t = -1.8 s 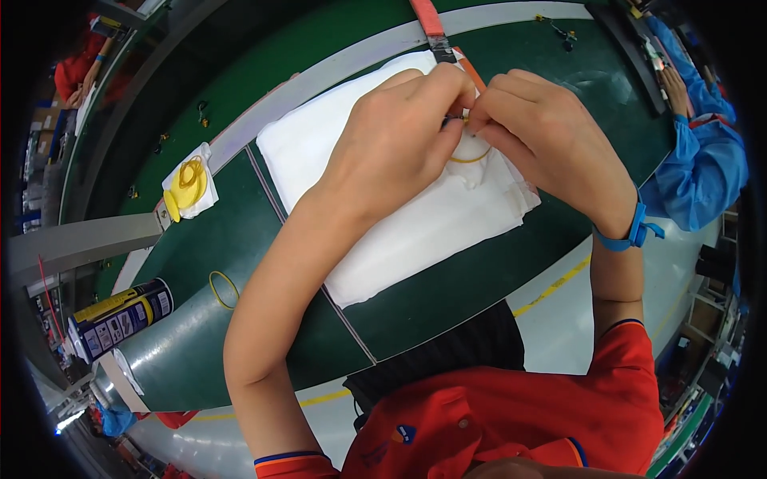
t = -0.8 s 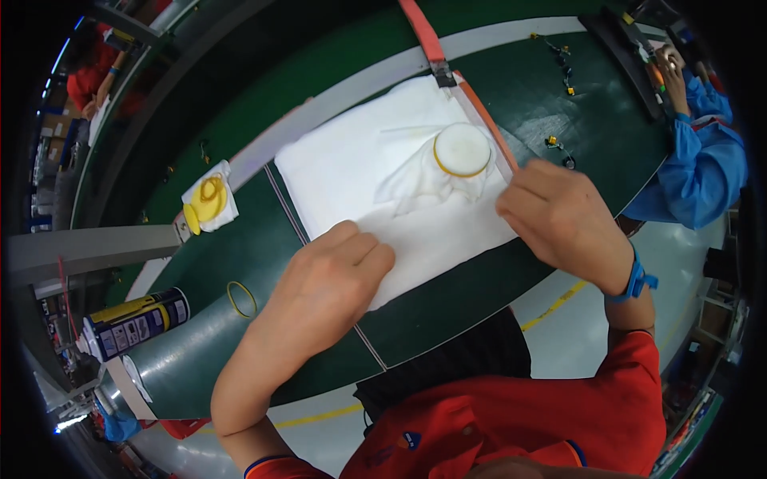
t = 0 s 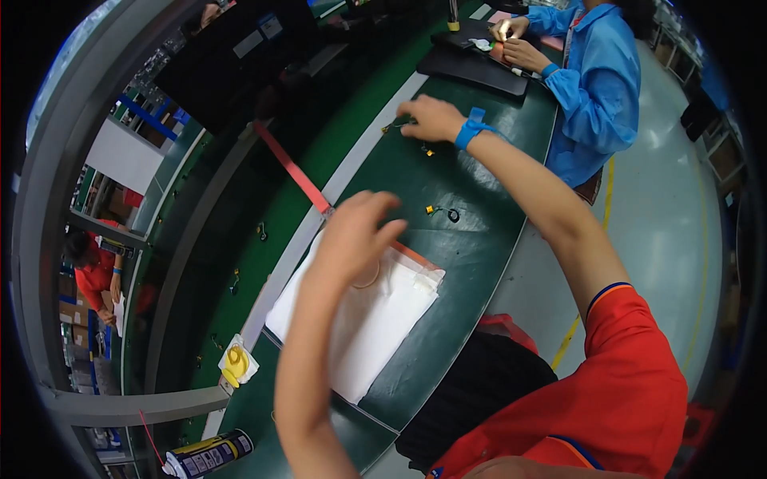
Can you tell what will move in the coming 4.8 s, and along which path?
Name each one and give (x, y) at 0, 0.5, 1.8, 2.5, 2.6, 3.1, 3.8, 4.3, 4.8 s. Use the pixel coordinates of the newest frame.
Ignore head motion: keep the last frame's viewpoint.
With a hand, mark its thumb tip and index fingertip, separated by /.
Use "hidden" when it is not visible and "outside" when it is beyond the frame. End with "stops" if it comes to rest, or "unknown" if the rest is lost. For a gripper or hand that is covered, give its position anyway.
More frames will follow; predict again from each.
small black and yellow wired component: (442, 213) (431, 228) (385, 318) (329, 285) (333, 272) (340, 278) hidden hidden (258, 300)
small black and yellow wired component: hidden (467, 229) (459, 264) (378, 250) (367, 251) (361, 271) (359, 259) (330, 268) (301, 276)
left hand: (397, 225)/(389, 204) (424, 231)/(416, 223) (391, 325)/(393, 308) (348, 277)/(342, 271) (350, 263)/(343, 258) (361, 267)/(352, 265) (353, 269)/(347, 268) (374, 350)/(370, 344) (277, 288)/(270, 280)
right hand: (404, 126)/(402, 114) (458, 181)/(456, 166) (470, 266)/(463, 258) (394, 240)/(386, 240) (382, 241)/(372, 240) (375, 257)/(361, 255) (383, 246)/(370, 250) (430, 308)/(415, 312) (310, 265)/(299, 259)

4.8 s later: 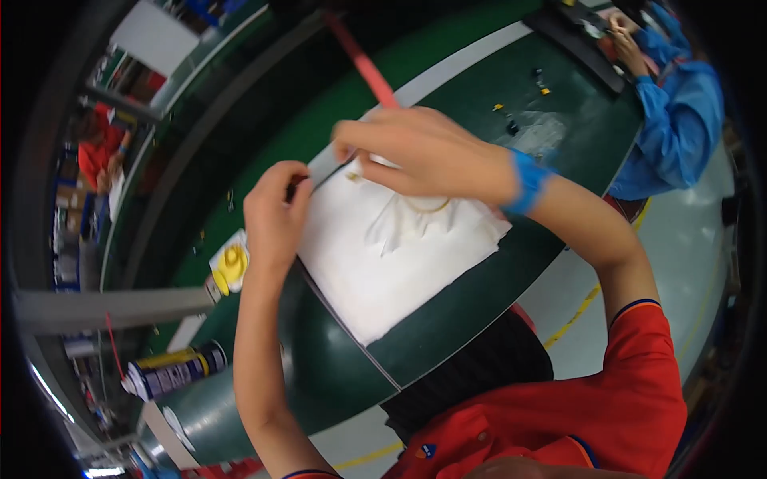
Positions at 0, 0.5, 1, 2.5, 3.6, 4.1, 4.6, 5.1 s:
small black and yellow wired component: (291, 188) (296, 144) (296, 144) (296, 144) (296, 144) (296, 144) (296, 144) hidden
small black and yellow wired component: (354, 174) (342, 121) stops
small black and yellow wired component: (498, 159) (498, 159) (504, 151) (431, 185) (436, 191) (435, 189) (435, 265) (339, 226)
small black and yellow wired component: (530, 159) (530, 159) (528, 165) (434, 167) (439, 180) (433, 168) (428, 259) (401, 184)
left hand: (306, 184)/(301, 172) (405, 146)/(405, 126) (493, 154)/(485, 146) (420, 188)/(426, 176) (424, 187)/(422, 179) (421, 186)/(419, 180) (412, 267)/(412, 261) (324, 227)/(323, 217)
right hand: (363, 165)/(352, 154) (530, 133)/(528, 119) (533, 162)/(537, 158) (445, 175)/(442, 158) (442, 183)/(447, 174) (444, 185)/(448, 178) (443, 269)/(442, 265) (414, 185)/(420, 175)

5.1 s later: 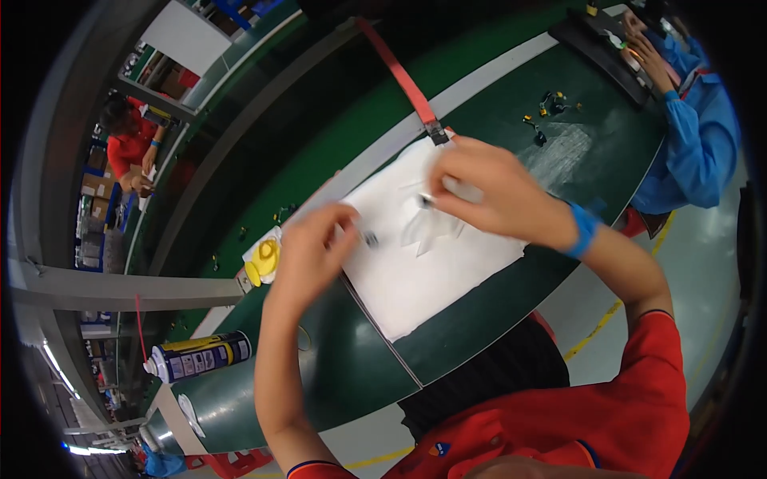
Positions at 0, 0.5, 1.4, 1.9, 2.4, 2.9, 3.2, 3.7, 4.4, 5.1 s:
small black and yellow wired component: (367, 237) (310, 150) stops
small black and yellow wired component: (427, 200) (338, 145) stops
small black and yellow wired component: (535, 129) hidden hidden (525, 148) (471, 229) (461, 225) (450, 196) (454, 195) (458, 188) hidden
small black and yellow wired component: hidden hidden (549, 149) (571, 159) (560, 176) (522, 174) (485, 179) (462, 198) (465, 187) hidden
left hand: (351, 235)/(350, 225) (270, 213)/(260, 197) (529, 153)/(519, 126) (517, 136)/(512, 126) (433, 223)/(457, 206) (447, 227)/(455, 218) (437, 205)/(443, 194) (447, 195)/(442, 189) (451, 191)/(448, 186) (452, 266)/(452, 257)
right hand: (440, 199)/(446, 190) (407, 110)/(407, 102) (553, 153)/(556, 144) (578, 143)/(566, 137) (559, 181)/(560, 167) (529, 179)/(534, 174) (485, 182)/(483, 174) (469, 190)/(466, 180) (474, 185)/(471, 181) (484, 261)/(477, 263)

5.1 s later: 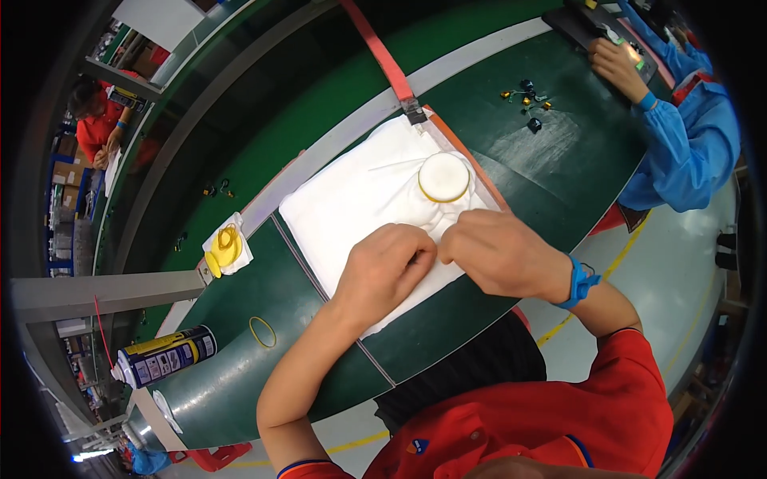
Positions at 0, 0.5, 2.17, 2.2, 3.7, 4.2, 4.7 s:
small black and yellow wired component: (513, 93) (513, 93) (444, 148) (440, 151) (449, 166) (441, 227) (384, 272)
small black and yellow wired component: (531, 120) (531, 120) (478, 148) (471, 151) (453, 156) (450, 235) (470, 230)
left hand: (426, 255)/(428, 246) (358, 256)/(353, 245) (432, 140)/(433, 138) (428, 149)/(431, 144) (434, 180)/(434, 172) (419, 241)/(419, 234) (363, 280)/(364, 275)
right hand: (463, 252)/(456, 255) (443, 195)/(442, 187) (487, 153)/(487, 142) (475, 157)/(475, 144) (458, 173)/(465, 169) (460, 235)/(463, 235) (481, 232)/(485, 231)

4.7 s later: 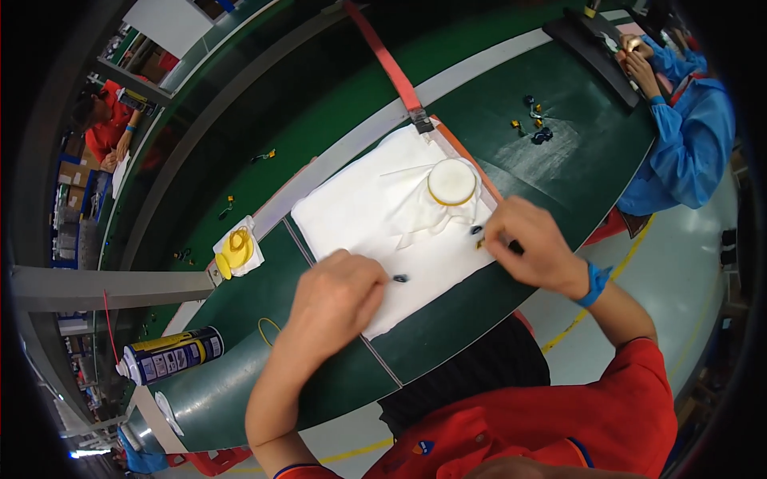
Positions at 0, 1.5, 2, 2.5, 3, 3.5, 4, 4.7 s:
small black and yellow wired component: (397, 278) (241, 187) stops
small black and yellow wired component: (479, 236) (328, 141) stops
small black and yellow wired component: (525, 132) (543, 157) (412, 178) (432, 179) (435, 174) hidden hidden (268, 162)
small black and yellow wired component: (543, 129) (542, 144) (479, 179) (462, 178) (454, 174) (462, 170) hidden hidden
left hand: (375, 286)/(376, 281) (533, 158)/(521, 149) (429, 175)/(423, 171) (443, 174)/(438, 169) (444, 179)/(439, 172) (439, 199)/(435, 194) (401, 288)/(399, 283) (332, 111)/(324, 109)
right hand: (489, 239)/(493, 238) (549, 150)/(555, 143) (484, 178)/(484, 172) (478, 174)/(483, 167) (470, 171)/(465, 168) (481, 171)/(479, 167) (498, 258)/(504, 256) (457, 72)/(450, 65)

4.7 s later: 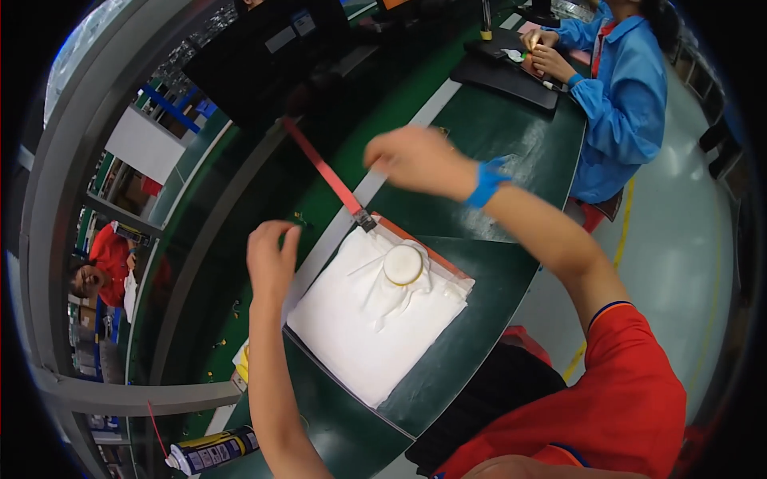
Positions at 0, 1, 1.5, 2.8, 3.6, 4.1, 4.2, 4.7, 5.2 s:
small black and yellow wired component: hidden (416, 257) (369, 274) (385, 245) (355, 301) (335, 336) (296, 289) (275, 255) (275, 255)
small black and yellow wired component: hidden (438, 216) (390, 250) (397, 240) (409, 308) (381, 278) (323, 267) (279, 238) (279, 238)
small black and yellow wired component: hidden hidden hidden hidden (447, 158) (447, 158) (447, 158) (468, 148) (481, 141)
left hand: (293, 229)/(288, 228) (409, 264)/(409, 267) (382, 270)/(378, 263) (390, 265)/(382, 254) (409, 328)/(406, 319) (343, 338)/(342, 326) (299, 297)/(297, 288) (356, 200)/(352, 193) (435, 170)/(425, 166)
right hand: (378, 165)/(372, 161) (453, 218)/(439, 220) (407, 255)/(402, 248) (413, 245)/(413, 239) (425, 327)/(423, 323) (399, 276)/(400, 271) (337, 258)/(335, 255) (450, 135)/(449, 126) (469, 151)/(479, 151)

